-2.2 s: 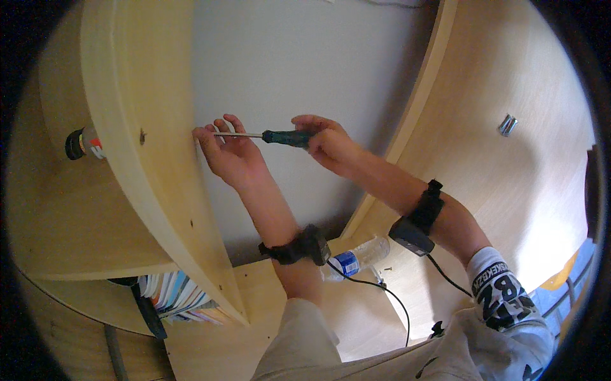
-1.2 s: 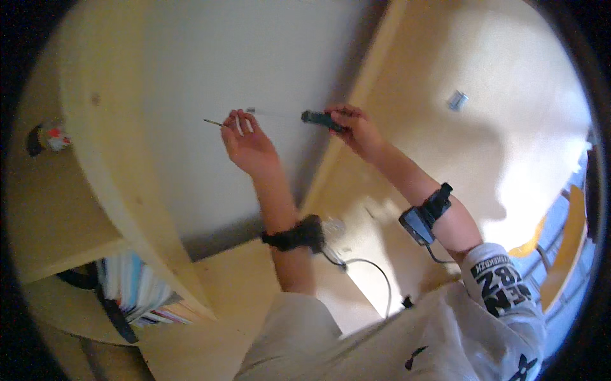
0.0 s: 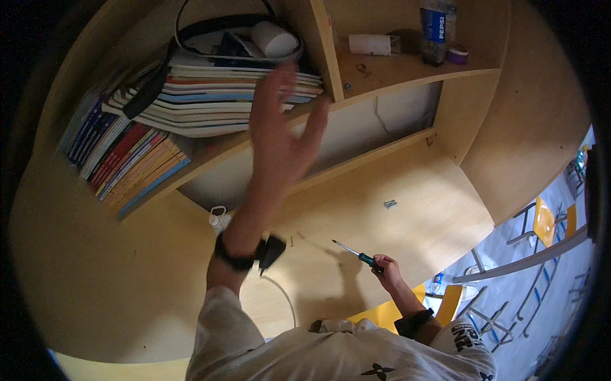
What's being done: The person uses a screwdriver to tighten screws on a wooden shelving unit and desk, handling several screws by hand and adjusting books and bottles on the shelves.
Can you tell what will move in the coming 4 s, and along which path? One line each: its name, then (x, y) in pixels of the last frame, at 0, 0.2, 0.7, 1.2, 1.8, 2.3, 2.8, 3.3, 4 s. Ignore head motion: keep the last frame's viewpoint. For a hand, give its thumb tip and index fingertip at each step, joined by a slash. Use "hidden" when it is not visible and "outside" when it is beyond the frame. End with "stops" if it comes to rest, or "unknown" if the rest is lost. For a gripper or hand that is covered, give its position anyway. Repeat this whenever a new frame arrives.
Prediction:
green-handled screwdriver: (363, 257) (362, 249) (378, 250) (381, 251) (375, 254) (383, 256) (378, 251) (392, 246) (384, 238)
left hand: (327, 112)/(304, 82) (353, 55)/(329, 17) (336, 49)/(309, 21) (331, 59)/(308, 22) (346, 76)/(310, 37) (334, 104)/(333, 65) (321, 99)/(339, 68) (346, 93)/(348, 79) (357, 102)/(367, 83)
right hand: (379, 259)/(377, 257) (378, 251)/(376, 247) (394, 254)/(392, 251) (396, 257)/(393, 255) (393, 256)/(390, 252) (398, 259)/(395, 255) (395, 255)/(392, 251) (407, 250)/(403, 248) (400, 240)/(396, 236)

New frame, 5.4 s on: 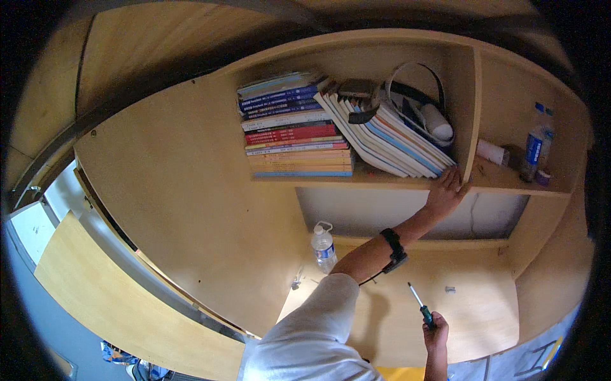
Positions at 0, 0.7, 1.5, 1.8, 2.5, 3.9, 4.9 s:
green-handled screwdriver: (425, 311) (416, 293) (159, 316) (167, 282) (180, 278) hidden hidden
left hand: (462, 191)/(469, 180) (441, 255)/(455, 237) (184, 295)/(181, 295) (181, 275)/(166, 265) (194, 262)/(190, 266) (172, 258)/(170, 265) (172, 256)/(167, 266)
right hand: (436, 314)/(434, 311) (436, 298)/(434, 294) (487, 135)/(497, 129) (472, 122)/(488, 118) (476, 124)/(487, 124) (467, 117)/(483, 113) (460, 116)/(472, 115)

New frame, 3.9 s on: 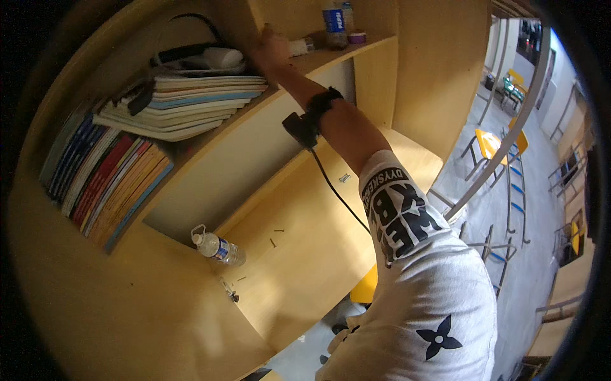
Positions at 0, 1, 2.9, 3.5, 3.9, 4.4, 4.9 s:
right hand: (246, 40)/(262, 26) (238, 42)/(250, 35) (327, 55)/(335, 46) (327, 71)/(332, 63) (281, 75)/(286, 67) (355, 39)/(357, 40) (385, 13)/(399, 14)

